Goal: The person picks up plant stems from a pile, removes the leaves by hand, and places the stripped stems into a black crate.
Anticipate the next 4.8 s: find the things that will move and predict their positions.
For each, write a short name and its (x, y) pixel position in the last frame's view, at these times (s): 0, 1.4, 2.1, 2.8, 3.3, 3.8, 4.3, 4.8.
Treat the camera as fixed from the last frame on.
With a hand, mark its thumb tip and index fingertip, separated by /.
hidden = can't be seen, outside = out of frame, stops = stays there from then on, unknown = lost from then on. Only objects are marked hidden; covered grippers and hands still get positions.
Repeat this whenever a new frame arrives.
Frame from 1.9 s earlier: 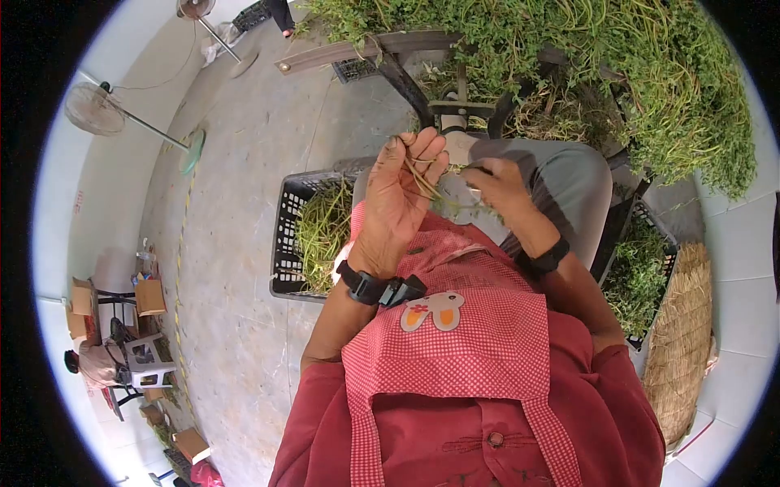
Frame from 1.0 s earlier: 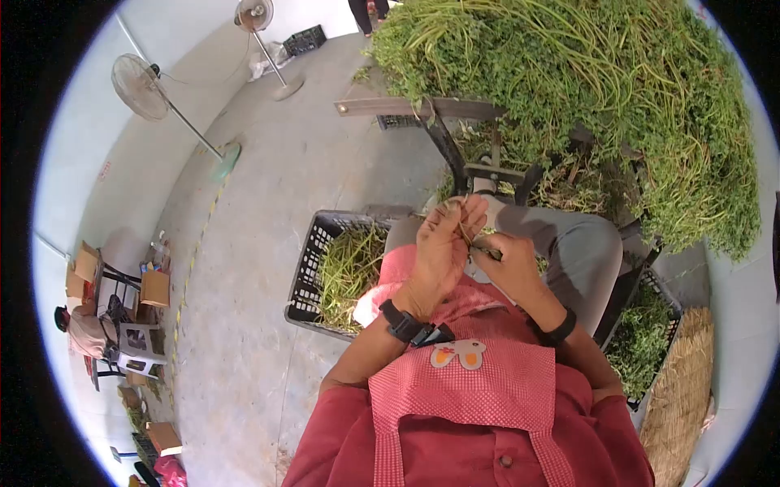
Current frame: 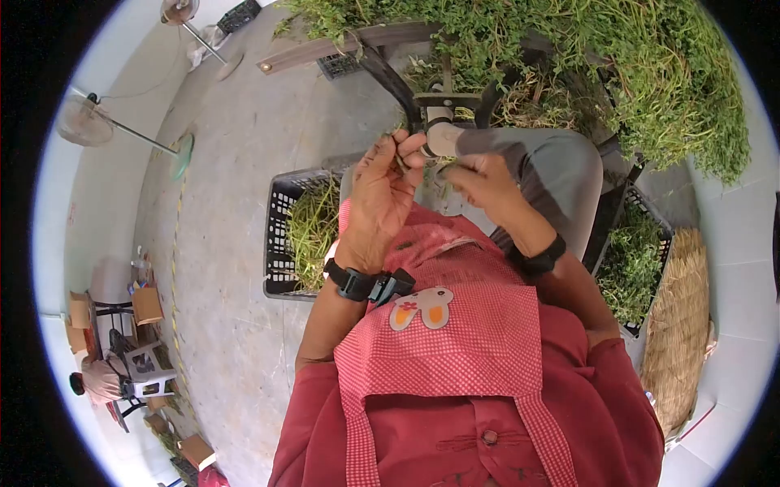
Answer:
thin green plant stem: (412, 164) (401, 198) (392, 186) (389, 194) (389, 187) (354, 177) (319, 184) hidden
small bunch of green leaves: hidden (458, 207) (449, 198) (444, 225) (445, 207) (473, 189) (486, 184) (609, 177)
left hand: (382, 140)/(399, 136) (368, 134)/(389, 133) (348, 132)/(370, 130) (344, 136)/(380, 133) (357, 141)/(378, 136) (331, 140)/(358, 133) (308, 150)/(323, 146) (342, 191)/(329, 175)
right hand: (445, 179)/(446, 185) (441, 189)/(438, 201) (438, 194)/(435, 204) (433, 213)/(426, 223) (438, 197)/(437, 203) (463, 168)/(456, 170) (483, 157)/(477, 163) (621, 158)/(610, 161)

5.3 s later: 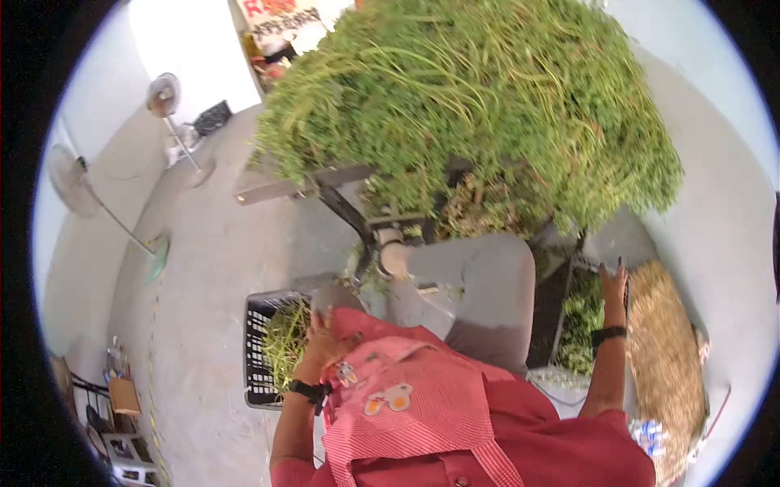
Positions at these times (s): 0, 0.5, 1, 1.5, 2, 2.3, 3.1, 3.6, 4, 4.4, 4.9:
long branching green stem: hidden hidden hidden hidden hidden hidden (469, 121) (437, 137) (374, 249) (365, 270) (387, 272)
left hand: (358, 336)/(326, 307) (361, 345)/(332, 309) (363, 341)/(329, 307) (353, 336)/(333, 308) (352, 337)/(331, 310) (352, 336)/(331, 309) (352, 333)/(330, 307) (411, 302)/(394, 255) (423, 279)/(428, 268) (380, 269)/(392, 261) (400, 312)/(404, 305)
right hand: (600, 265)/(617, 258) (481, 278)/(485, 259) (482, 277)/(485, 258) (482, 277)/(486, 260) (470, 166)/(478, 142) (464, 95)/(486, 66) (474, 129)/(480, 120) (439, 111)/(427, 121) (337, 231)/(339, 229) (397, 279)/(387, 265) (406, 272)/(400, 271)

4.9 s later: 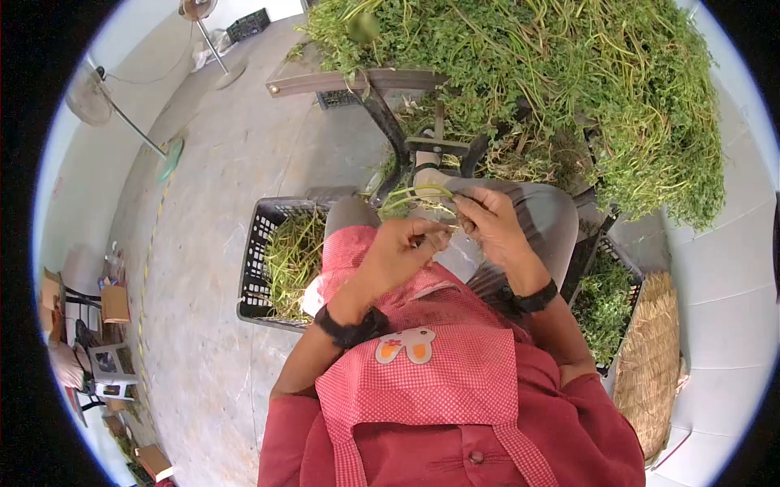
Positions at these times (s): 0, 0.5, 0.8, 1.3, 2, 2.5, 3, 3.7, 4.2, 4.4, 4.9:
long branching green stem: (436, 191) (433, 199) (435, 205) (425, 229) (413, 246) (389, 217) (397, 212) (400, 216) (401, 222) (394, 235) (374, 231)
small bunch of leafy sprigs: hidden hidden hidden hidden hidden hidden hidden (431, 259) (435, 272) (428, 265) (415, 276)
left hand: (444, 240)/(448, 233) (414, 211)/(419, 203) (420, 211)/(426, 216) (424, 213)/(421, 215) (406, 204)/(413, 205) (361, 173)/(375, 175) (383, 186)/(402, 188) (377, 182)/(403, 190) (379, 184)/(404, 190) (370, 182)/(395, 189) (334, 171)/(350, 173)
right hand: (457, 197)/(449, 194) (456, 204)/(449, 203) (453, 209)/(449, 205) (443, 234)/(451, 229) (436, 259)/(441, 249) (435, 216)/(433, 194) (408, 234)/(410, 238) (429, 225)/(418, 227) (415, 241)/(406, 251) (419, 234)/(415, 237) (411, 238)/(396, 246)

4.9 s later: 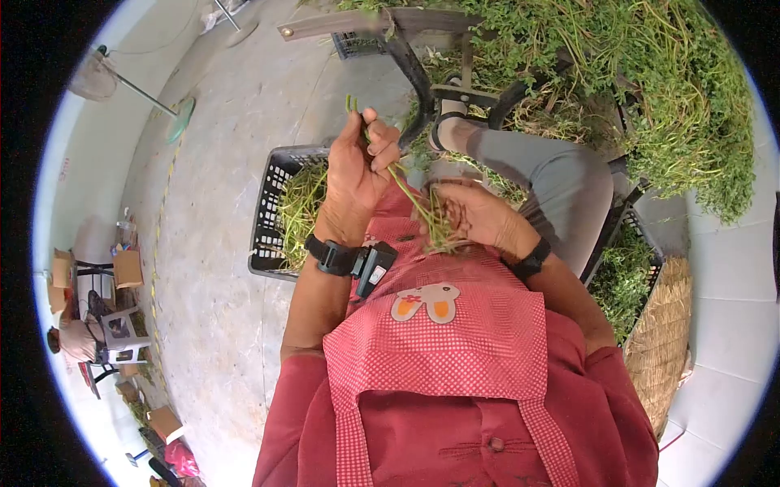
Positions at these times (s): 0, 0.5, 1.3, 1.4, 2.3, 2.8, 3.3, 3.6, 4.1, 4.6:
long branching green stem: (396, 178) (402, 187) (403, 180) (398, 179) (335, 157) (347, 167) hidden hidden hidden hidden
small bunch of leafy sprigs: (440, 230) (458, 226) (466, 218) (468, 225) (475, 186) (467, 189) (475, 191) (603, 186) hidden hidden
left hand: (353, 111)/(371, 112) (368, 119)/(391, 126) (355, 115)/(374, 130) (350, 115)/(368, 129) (306, 119)/(340, 106) (316, 122)/(352, 112) (308, 173)/(285, 156) (356, 183)/(346, 167) (356, 184)/(349, 171) (360, 193)/(351, 173)
right hand: (437, 187)/(420, 195) (430, 195)/(417, 205) (442, 190)/(440, 206) (442, 208)/(440, 219) (474, 162)/(469, 171) (476, 162)/(452, 168) (481, 157)/(461, 167) (595, 169)/(592, 163) (642, 234)/(655, 235) (624, 60)/(620, 54)

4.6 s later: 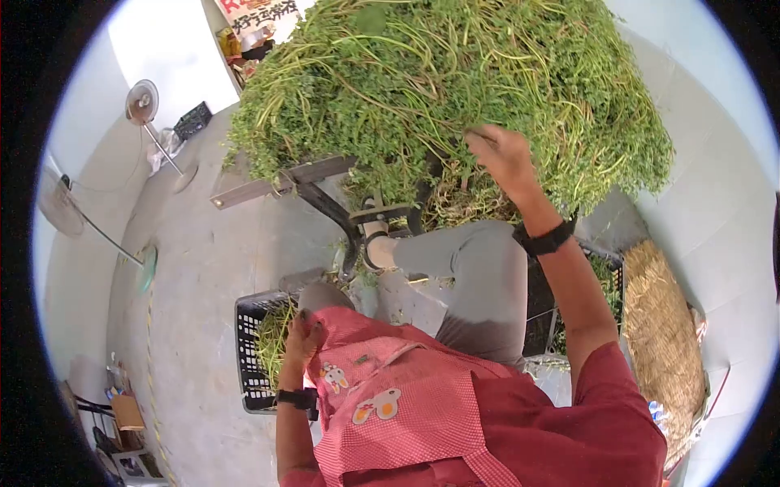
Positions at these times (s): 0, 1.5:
right hand: (472, 138)/(470, 132) (451, 64)/(463, 74)

